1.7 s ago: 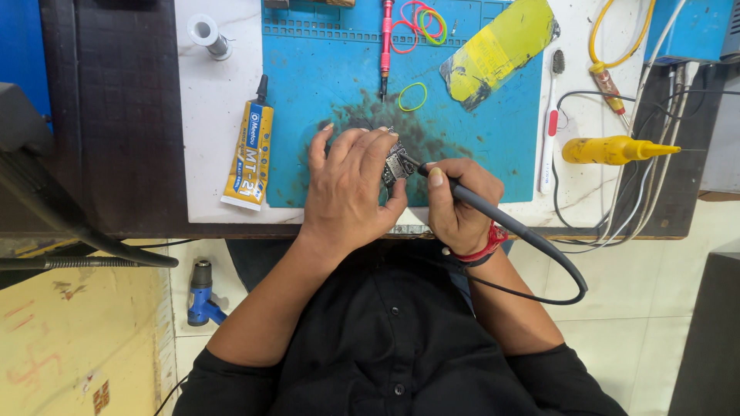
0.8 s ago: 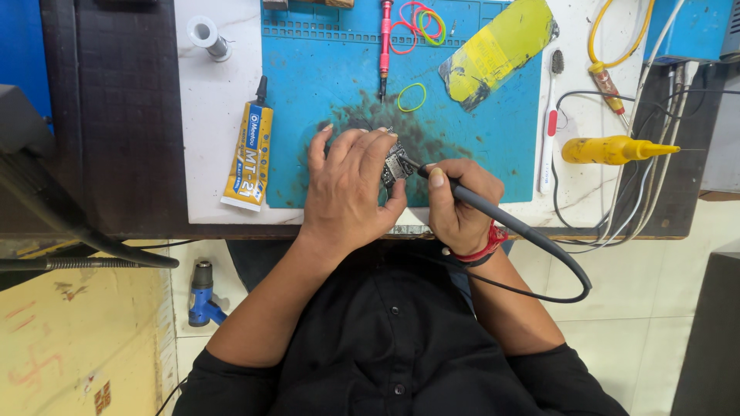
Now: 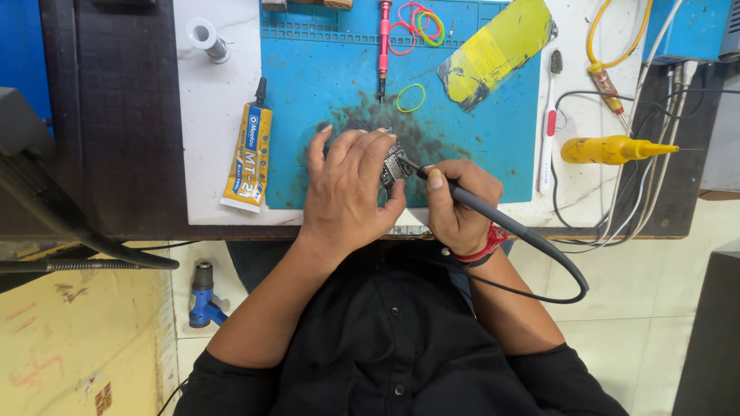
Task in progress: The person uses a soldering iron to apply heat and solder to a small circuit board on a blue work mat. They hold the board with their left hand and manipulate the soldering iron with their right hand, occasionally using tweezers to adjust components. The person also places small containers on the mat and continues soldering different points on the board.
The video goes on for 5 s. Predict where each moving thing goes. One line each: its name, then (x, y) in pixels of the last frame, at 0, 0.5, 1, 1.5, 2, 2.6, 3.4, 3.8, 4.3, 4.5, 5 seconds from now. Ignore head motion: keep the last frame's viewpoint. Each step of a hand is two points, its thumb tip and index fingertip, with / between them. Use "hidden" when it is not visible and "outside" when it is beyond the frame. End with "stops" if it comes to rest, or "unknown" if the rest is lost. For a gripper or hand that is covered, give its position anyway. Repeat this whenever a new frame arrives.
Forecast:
dark grey soldering iron: (466, 196) (466, 196) (466, 196) (464, 197) (466, 197) (486, 189) (466, 196) stops
right hand: (436, 168)/(432, 170) (436, 169)/(433, 171) (436, 169)/(433, 168) (435, 168)/(432, 168) (434, 168)/(432, 169) (454, 159)/(452, 162) (434, 169)/(431, 173) stops

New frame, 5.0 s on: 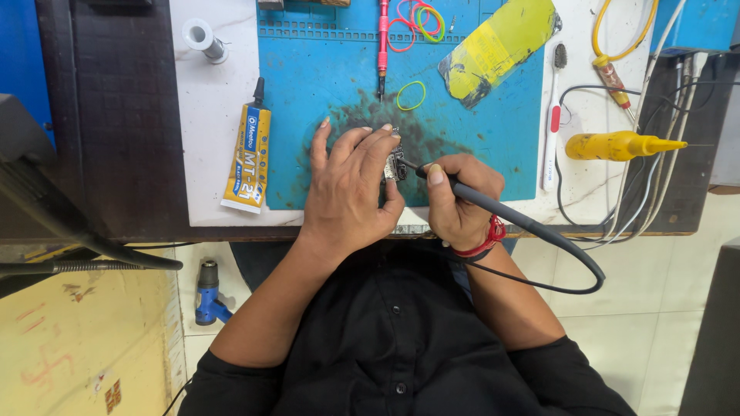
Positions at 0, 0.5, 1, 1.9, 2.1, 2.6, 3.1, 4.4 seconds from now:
dark grey soldering iron: (468, 194) (468, 194) (468, 194) (475, 192) (482, 180) (492, 182) (470, 197) (466, 199)
small black circuit board: (394, 164) (394, 164) (395, 163) (395, 162) (394, 159) (403, 150) stops
right hand: (435, 165)/(434, 170) (434, 165)/(433, 170) (434, 164)/(433, 169) (447, 163)/(443, 162) (463, 156)/(459, 150) (473, 152)/(472, 152) (443, 171)/(442, 173) (434, 171)/(436, 175)

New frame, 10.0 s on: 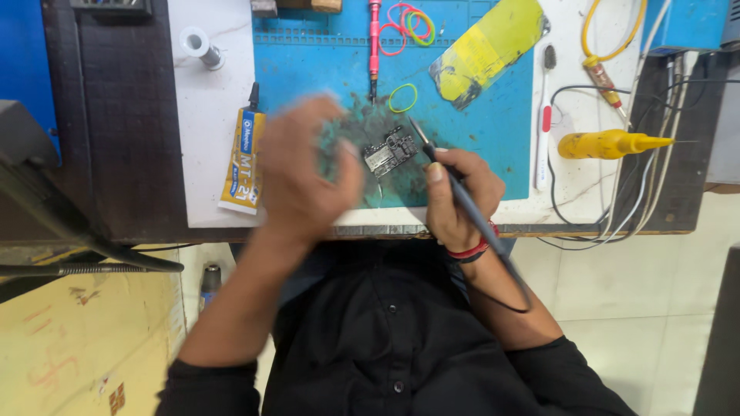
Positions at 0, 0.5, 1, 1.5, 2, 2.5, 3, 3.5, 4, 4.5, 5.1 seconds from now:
dark grey soldering iron: (456, 187) (451, 194) (452, 197) (439, 182) (441, 191) (452, 198) (468, 215) (483, 165) (428, 192) (455, 204) (456, 204)
round blue flux tin: hidden hidden outside (399, 173) (396, 192) (410, 215) (342, 159) (335, 135) (326, 122) stops
round metal tin lid: hidden hidden outside (414, 177) (411, 194) (418, 191) (426, 187) (427, 116) stops
left hand: (340, 142)/(331, 107) outside (204, 21)/outside (401, 216)/(388, 133) (380, 163)/(414, 153) (417, 183)/(423, 180) (328, 136)/(369, 129) (293, 99)/(289, 72) (348, 150)/(292, 82) (379, 182)/(372, 178) (382, 183)/(378, 177)
right hand: (436, 164)/(440, 153) (426, 163)/(425, 146) (428, 164)/(429, 144) (382, 203)/(431, 132) (378, 237)/(427, 158) (431, 176)/(431, 174) (459, 210)/(447, 197) (453, 139)/(472, 127) (397, 181)/(417, 149) (421, 180)/(427, 179) (418, 176)/(427, 177)

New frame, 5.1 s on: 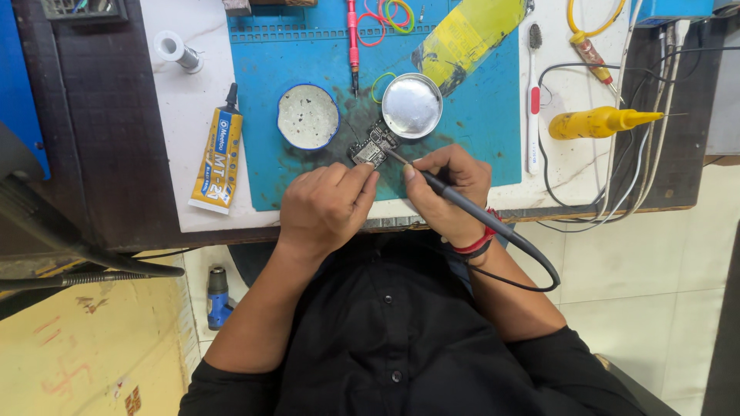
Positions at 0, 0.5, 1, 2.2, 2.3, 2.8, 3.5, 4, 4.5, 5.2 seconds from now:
dark grey soldering iron: (449, 193) (447, 192) (446, 190) (443, 189) (442, 190) (439, 196) (445, 189) (446, 189) (470, 162) (458, 182)
left hand: (373, 177)/(369, 170) (374, 176)/(368, 170) (420, 281)/(422, 276) (464, 259)/(470, 246) (466, 260)/(471, 247) (460, 283)/(471, 280) (481, 266)/(492, 251) (492, 263)/(498, 255) (468, 264)/(482, 257) (291, 187)/(289, 174)
right hand: (409, 167)/(418, 167) (406, 165)/(417, 167) (407, 162)/(415, 162) (405, 160)/(414, 161) (404, 159)/(413, 161) (404, 162)/(414, 164) (410, 162)/(419, 161) (412, 162)/(421, 159) (437, 143)/(440, 140) (418, 158)/(426, 157)

